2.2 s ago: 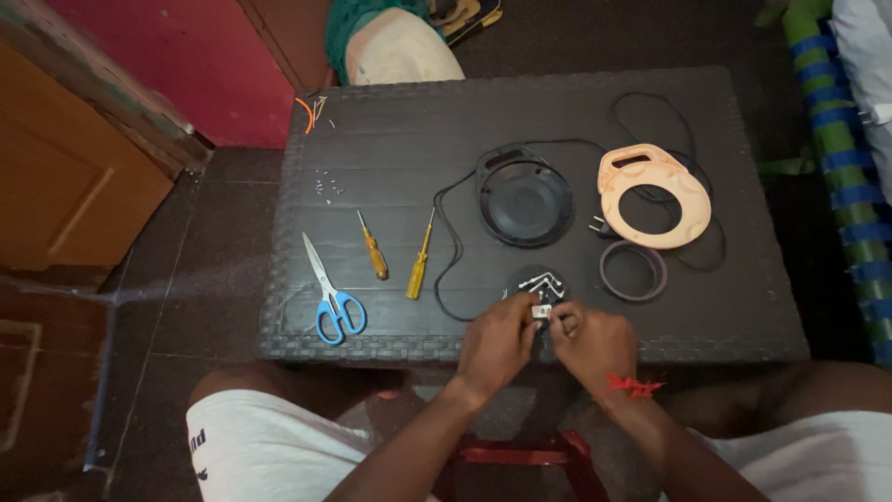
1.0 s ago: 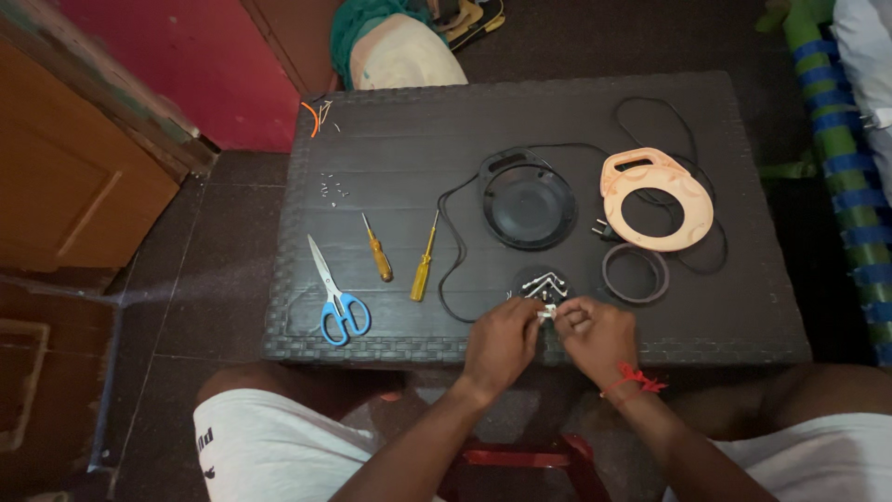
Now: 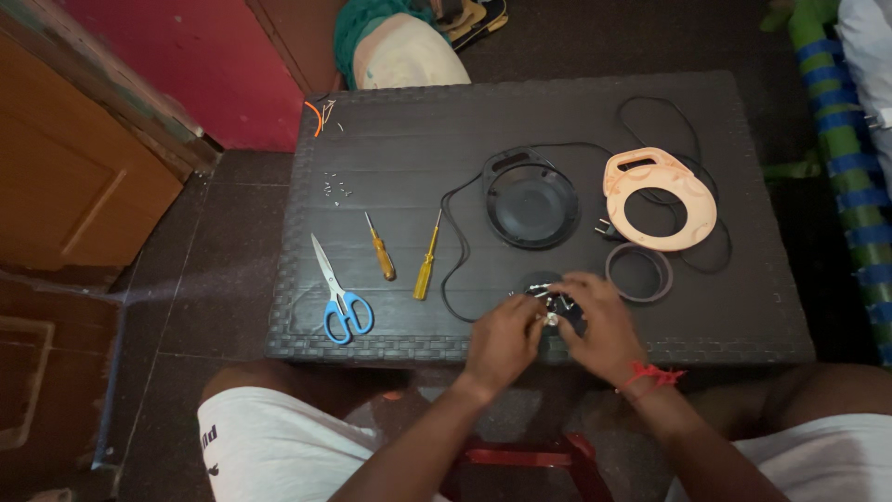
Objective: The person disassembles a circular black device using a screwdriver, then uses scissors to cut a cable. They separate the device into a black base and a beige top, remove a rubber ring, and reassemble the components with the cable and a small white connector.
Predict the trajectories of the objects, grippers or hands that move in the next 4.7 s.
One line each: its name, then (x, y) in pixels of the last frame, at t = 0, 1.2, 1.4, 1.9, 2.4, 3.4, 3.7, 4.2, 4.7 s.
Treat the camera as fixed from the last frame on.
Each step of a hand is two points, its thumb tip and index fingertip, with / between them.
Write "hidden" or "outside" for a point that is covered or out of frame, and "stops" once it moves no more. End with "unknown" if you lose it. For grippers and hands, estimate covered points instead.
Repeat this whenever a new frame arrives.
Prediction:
round black socket plate with white switch: (546, 301) (560, 295) (555, 292) (572, 284) (558, 294) (545, 306) stops
left hand: (542, 320)/(541, 312) (538, 306)/(540, 309) (481, 256)/(482, 263) (406, 222)/(379, 190) (533, 312)/(537, 290) (531, 319)/(539, 313) (529, 318)/(537, 312) (537, 326)/(540, 317) (549, 331)/(526, 280)
right hand: (559, 318)/(556, 286) (574, 309)/(568, 295) (574, 298)/(570, 288) (593, 292)/(590, 285) (578, 309)/(568, 299) (559, 322)/(554, 315) (556, 328)/(555, 319) (558, 328)/(556, 317) (566, 320)/(566, 313)

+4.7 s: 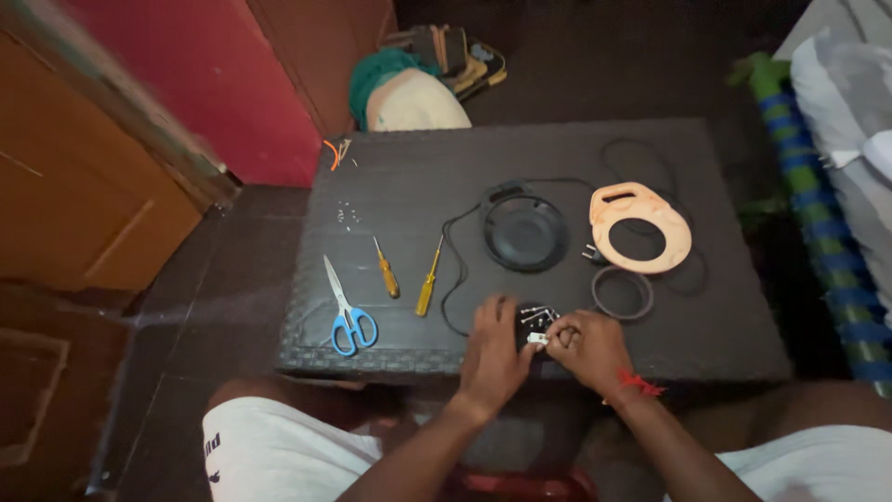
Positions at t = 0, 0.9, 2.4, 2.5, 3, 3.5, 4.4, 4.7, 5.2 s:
round black socket plate with white switch: (537, 326) (543, 292) (540, 293) (543, 295) (540, 313) (535, 306) (568, 298) (571, 286) (521, 293)
left hand: (536, 344)/(514, 297) (527, 313)/(516, 262) (534, 311)/(545, 267) (535, 313)/(550, 275) (547, 306)/(552, 293) (514, 280)/(524, 282) (465, 257)/(470, 260) (378, 216)/(359, 207) (502, 295)/(497, 268)
right hand: (552, 338)/(552, 331) (558, 322)/(548, 304) (584, 281)/(584, 269) (586, 281)/(585, 270) (558, 293)/(558, 281) (550, 300)/(546, 283) (548, 317)/(572, 266) (548, 301)/(570, 261) (539, 294)/(543, 251)

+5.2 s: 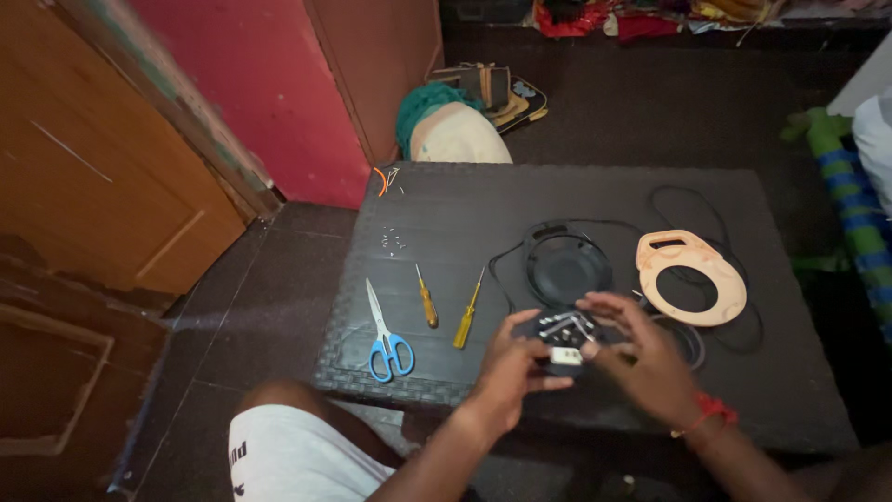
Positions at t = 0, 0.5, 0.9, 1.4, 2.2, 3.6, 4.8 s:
round black socket plate with white switch: (563, 339) (531, 322) (548, 327) (536, 330) (558, 344) (590, 360) (553, 348)
dark purple-grey ring: (675, 342) (676, 339) (671, 331) (654, 337) (600, 338) (605, 354) (545, 350)
left hand: (543, 339)/(536, 309) (516, 332)/(514, 305) (535, 339)/(536, 312) (549, 332)/(525, 311) (574, 364)/(554, 316) (566, 336)/(577, 333) (528, 311)/(547, 320)
right hand: (584, 343)/(589, 298) (649, 353)/(674, 327) (643, 348)/(673, 315) (643, 315)/(650, 309) (595, 364)/(592, 301) (580, 415)/(572, 309) (565, 385)/(570, 305)

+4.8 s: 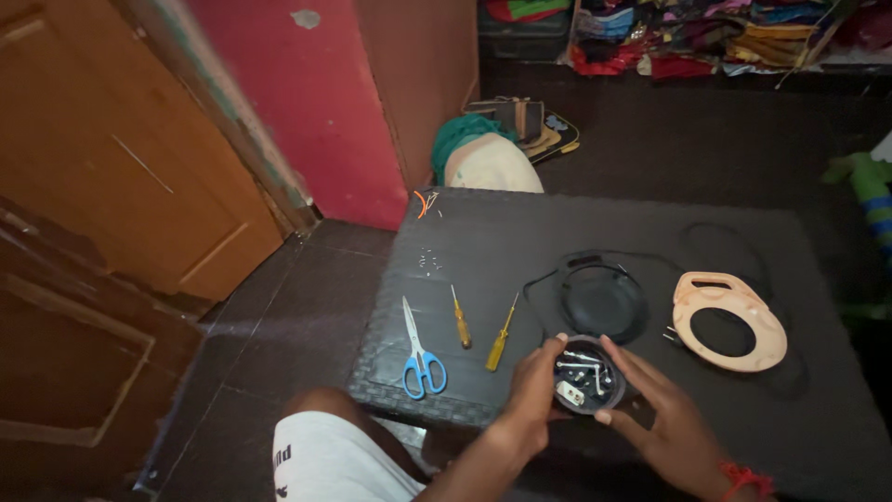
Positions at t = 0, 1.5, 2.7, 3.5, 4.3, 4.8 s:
round black socket plate with white switch: (584, 378) (594, 394) (669, 367) (631, 377) (619, 395) (612, 391)
dark purple-grey ring: (585, 376) (596, 397) (671, 346) (630, 371) (618, 398) (612, 396)
black round base with handle: (602, 298) (602, 298) (602, 298) (616, 359) (622, 388) (616, 391)
left hand: (559, 339)/(578, 350) (572, 354)/(586, 390) (620, 401)/(608, 340) (593, 433)/(592, 380) (590, 412)/(589, 403) (583, 414)/(581, 376)
right hand: (597, 417)/(603, 335) (631, 411)/(599, 356) (686, 375)/(696, 355) (645, 380)/(651, 378) (628, 386)/(634, 366) (625, 397)/(634, 370)

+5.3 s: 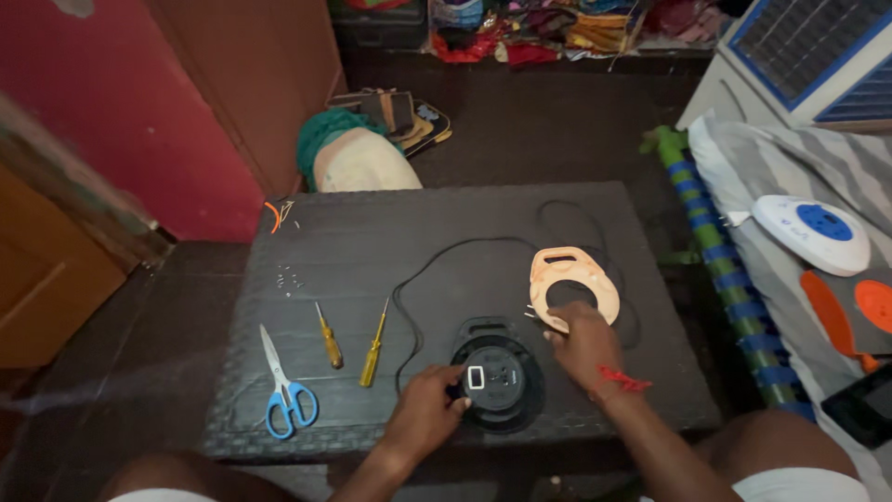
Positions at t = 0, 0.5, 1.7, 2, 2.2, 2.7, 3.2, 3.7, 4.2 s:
beige round cover with handle: (573, 290) (558, 279) (492, 381) (493, 380) (494, 379) (494, 372) stops
left hand: (466, 401)/(464, 370) (461, 383)/(456, 356) (454, 381)/(446, 350) (458, 382)/(446, 351) (461, 381)/(444, 348) (465, 379)/(446, 339) (465, 382)/(442, 341) (466, 381)/(444, 339) (466, 374)/(454, 353)
right hand: (548, 337)/(551, 313) (586, 295)/(586, 288) (521, 395)/(533, 394) (517, 394)/(531, 391) (515, 393)/(532, 387) (521, 391)/(531, 363) (519, 387)/(530, 360) (516, 381)/(529, 349) (517, 363)/(519, 361)

